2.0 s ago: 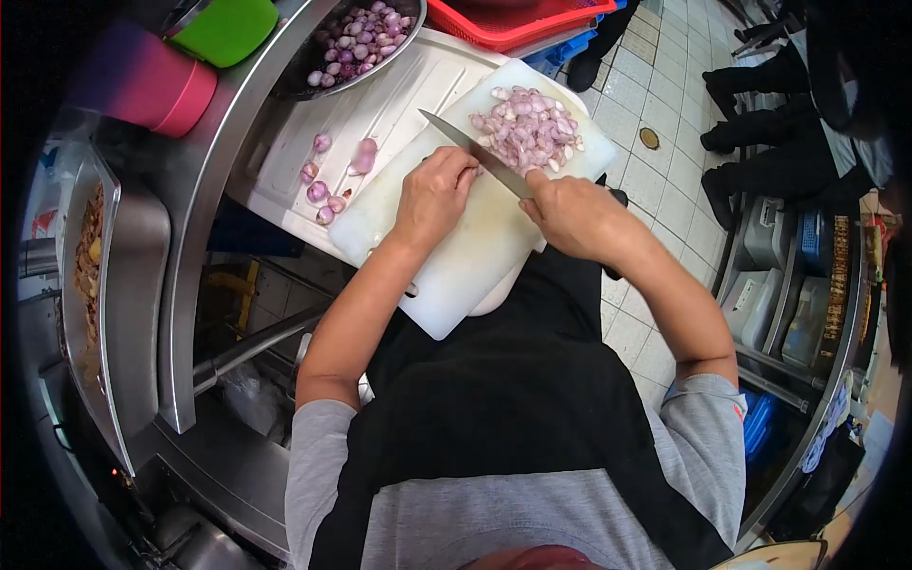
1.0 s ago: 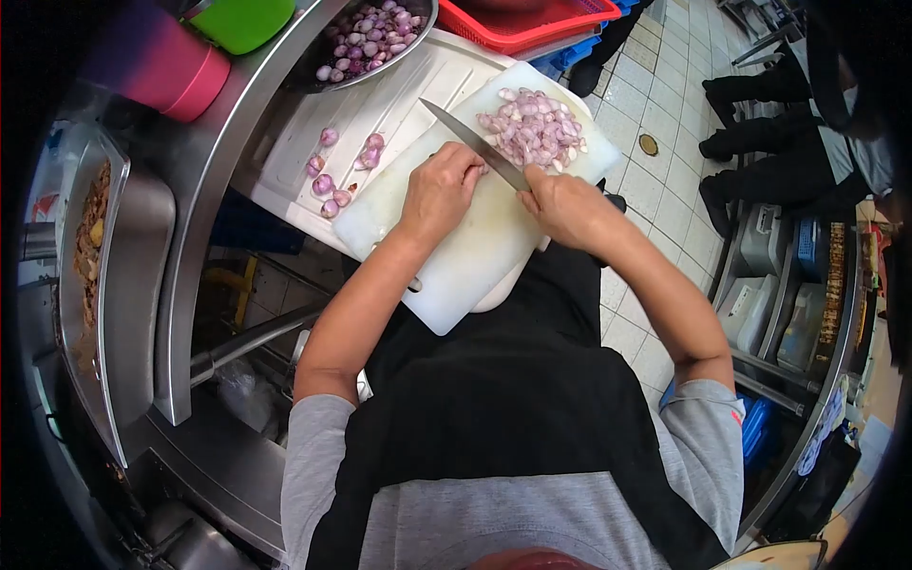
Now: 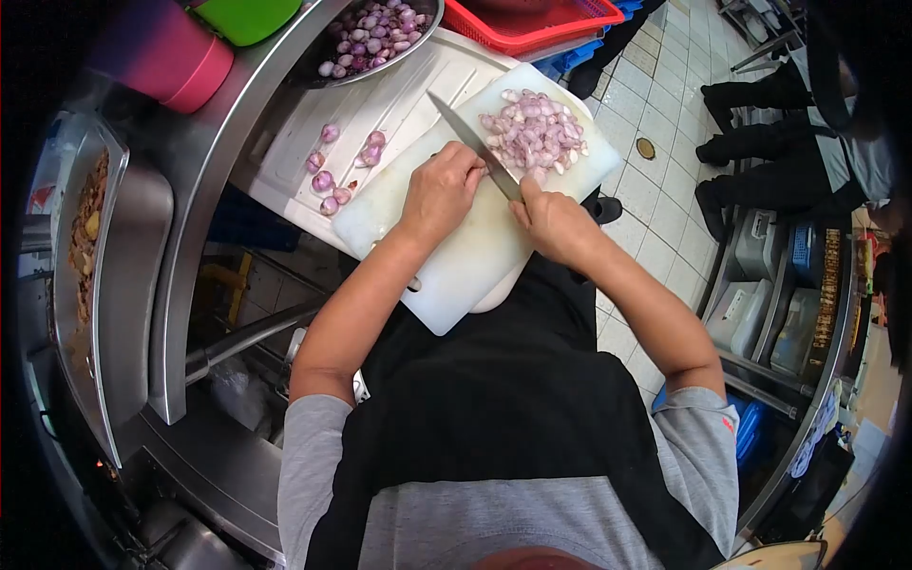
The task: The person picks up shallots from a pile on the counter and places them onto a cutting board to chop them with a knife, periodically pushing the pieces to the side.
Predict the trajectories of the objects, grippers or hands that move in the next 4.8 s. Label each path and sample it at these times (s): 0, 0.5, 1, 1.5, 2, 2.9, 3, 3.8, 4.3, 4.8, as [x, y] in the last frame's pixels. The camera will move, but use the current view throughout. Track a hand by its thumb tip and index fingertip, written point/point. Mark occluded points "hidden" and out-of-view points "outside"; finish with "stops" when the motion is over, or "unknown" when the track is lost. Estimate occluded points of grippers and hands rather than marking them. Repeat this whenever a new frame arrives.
kitchen knife: [484, 157] [484, 157] [487, 155] [501, 174] [499, 172] [510, 178] [506, 177] [493, 162] [521, 171] [522, 170]
peeled shallot: [322, 181] [322, 181] [322, 181] [322, 181] [322, 181] [322, 181] [322, 181] [322, 181] [390, 174] [470, 172]
left hand: [480, 172]/[477, 168] [480, 170]/[476, 165] [482, 170]/[479, 162] [483, 167]/[478, 161] [476, 174]/[476, 166] [475, 172]/[474, 166] [473, 170]/[474, 163] [428, 179]/[430, 165] [359, 168]/[358, 156] [472, 176]/[471, 168]
right hand: [515, 209]/[535, 202] [512, 205]/[532, 200] [514, 195]/[529, 195] [531, 225]/[547, 219] [532, 226]/[548, 218] [546, 233]/[565, 229] [543, 234]/[561, 226] [532, 219]/[550, 214] [554, 224]/[570, 222] [553, 225]/[567, 222]

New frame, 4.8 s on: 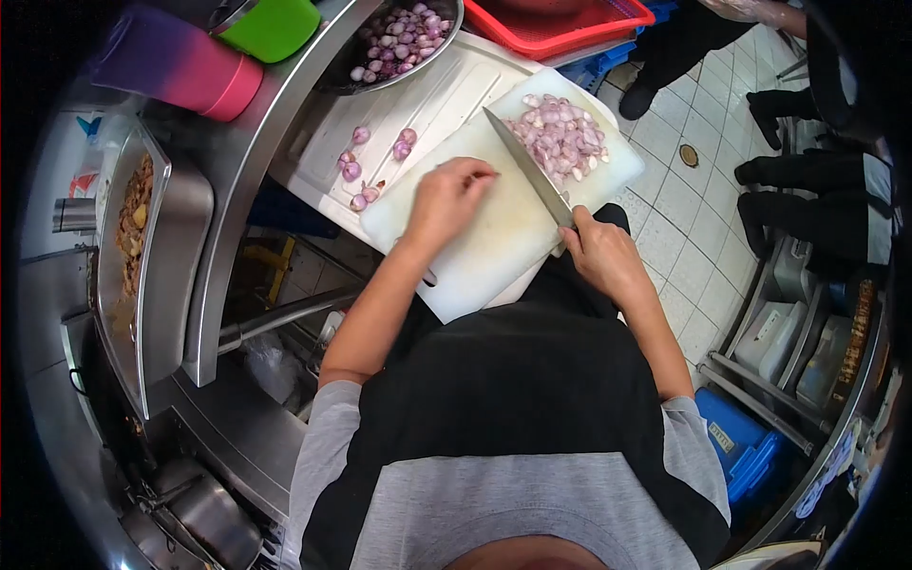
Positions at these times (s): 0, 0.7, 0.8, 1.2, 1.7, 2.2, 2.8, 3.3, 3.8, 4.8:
kitchen knife: [537, 177] [518, 171] [507, 162] [499, 157] [504, 166] [494, 157] [493, 158] [491, 160] [502, 136] [516, 182]
peeled shallot: [487, 177] [507, 176] [507, 176] [505, 174] [504, 177] [501, 177] [501, 179] [498, 180] [501, 170] hidden
peeled shallot: [402, 150] [402, 150] [402, 150] [402, 150] [402, 150] [402, 150] [402, 150] [402, 150] [402, 150] [495, 182]
right hand: [565, 231]/[581, 229] [561, 220]/[570, 215] [552, 214]/[559, 210] [546, 208]/[553, 206] [538, 218]/[555, 210] [532, 212]/[547, 201] [528, 212]/[544, 205] [525, 210]/[542, 204] [534, 187]/[553, 181] [550, 235]/[569, 229]

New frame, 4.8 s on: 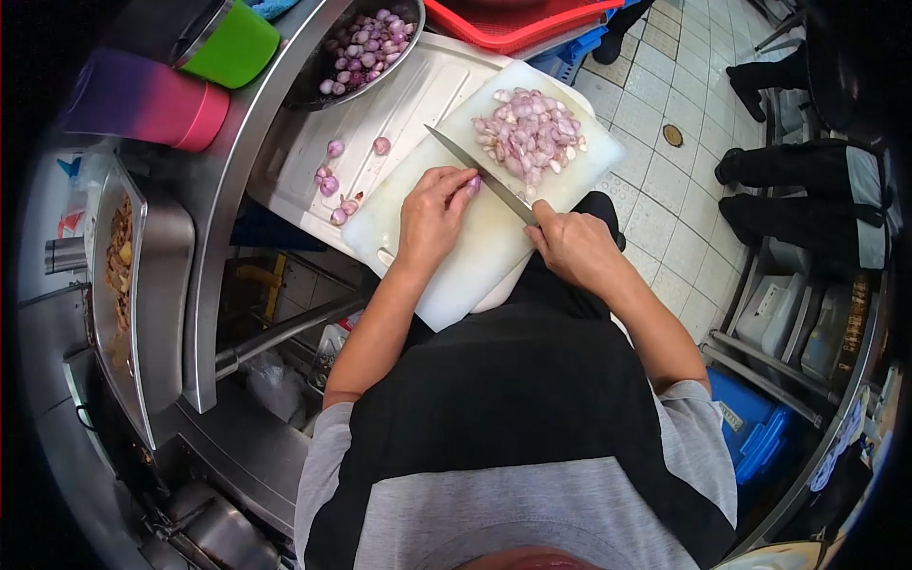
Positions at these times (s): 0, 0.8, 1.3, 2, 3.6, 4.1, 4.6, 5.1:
kitchen knife: [492, 181] [496, 185] [485, 178] [490, 183] [474, 172] [474, 177] [470, 168] [478, 169]
right hand: [531, 232]/[550, 223] [540, 239]/[558, 231] [527, 230]/[548, 223] [534, 240]/[553, 233] [512, 221]/[532, 215] [509, 230]/[529, 224] [504, 205]/[515, 195] [523, 210]/[539, 201]

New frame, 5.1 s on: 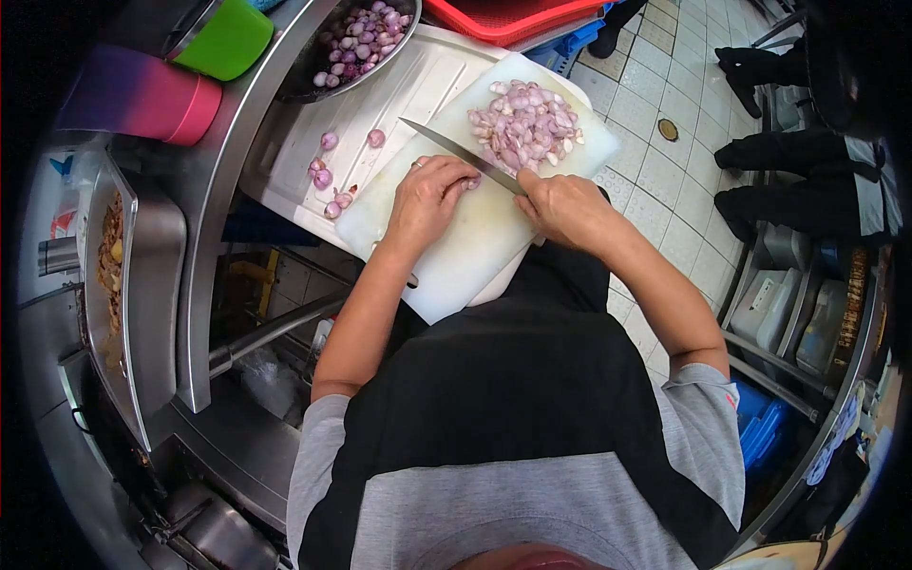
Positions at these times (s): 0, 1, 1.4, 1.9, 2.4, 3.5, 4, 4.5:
right hand: [520, 203]/[536, 193] [509, 209]/[524, 200] [508, 210]/[525, 202] [502, 213]/[521, 204] [521, 198]/[536, 191] [519, 210]/[529, 204] [507, 210]/[526, 206] [503, 212]/[524, 205]

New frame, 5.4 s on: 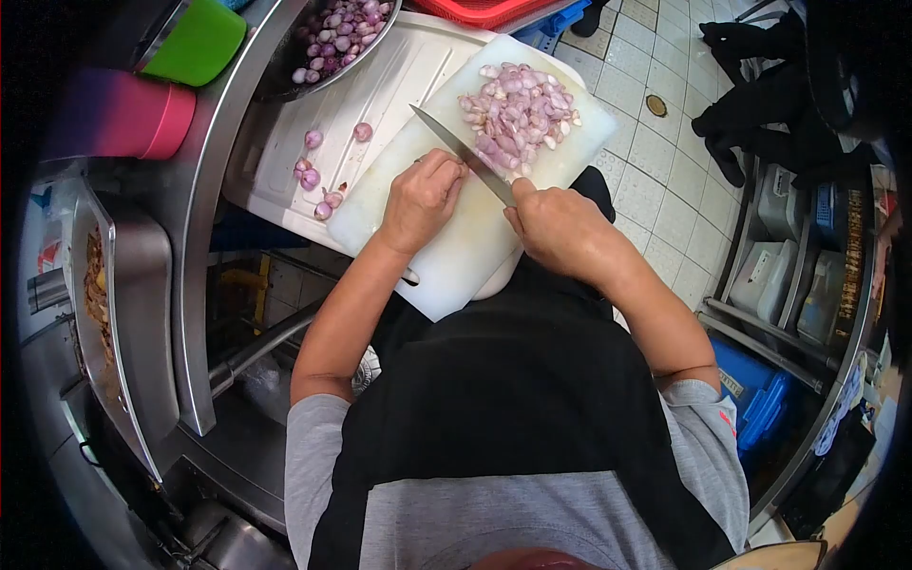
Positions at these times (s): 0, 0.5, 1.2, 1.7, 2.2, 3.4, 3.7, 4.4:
kitchen knife: [472, 160] [458, 146] [482, 164] [488, 164] [491, 174] [481, 169] [457, 155] [468, 161]
peeled shallot: [362, 133] [362, 133] [366, 131] [457, 173] stops
left hand: [461, 178]/[460, 174] [458, 177]/[460, 173] [368, 138]/[366, 119] [461, 178]/[455, 167] [458, 172]/[453, 162] stops
right hand: [509, 214]/[530, 208] [492, 201]/[510, 194] [530, 212]/[544, 203] [537, 215]/[554, 205] [545, 228]/[563, 220] [530, 222]/[547, 213] [505, 203]/[522, 195] [518, 215]/[536, 205]

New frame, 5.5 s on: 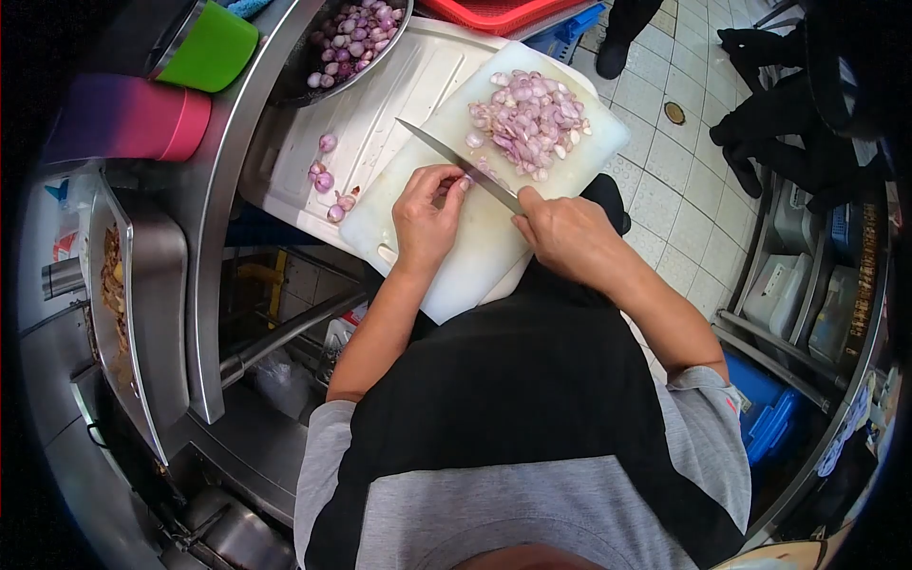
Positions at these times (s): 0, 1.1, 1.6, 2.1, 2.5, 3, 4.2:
kitchen knife: [470, 171] [468, 175] [495, 158] [479, 175] [476, 176] [463, 168] [503, 160]
right hand: [518, 222]/[536, 213] [509, 228]/[528, 219] [540, 206]/[553, 195] [527, 220]/[544, 208] [529, 220]/[539, 212] [515, 217]/[527, 209] [542, 201]/[544, 189]

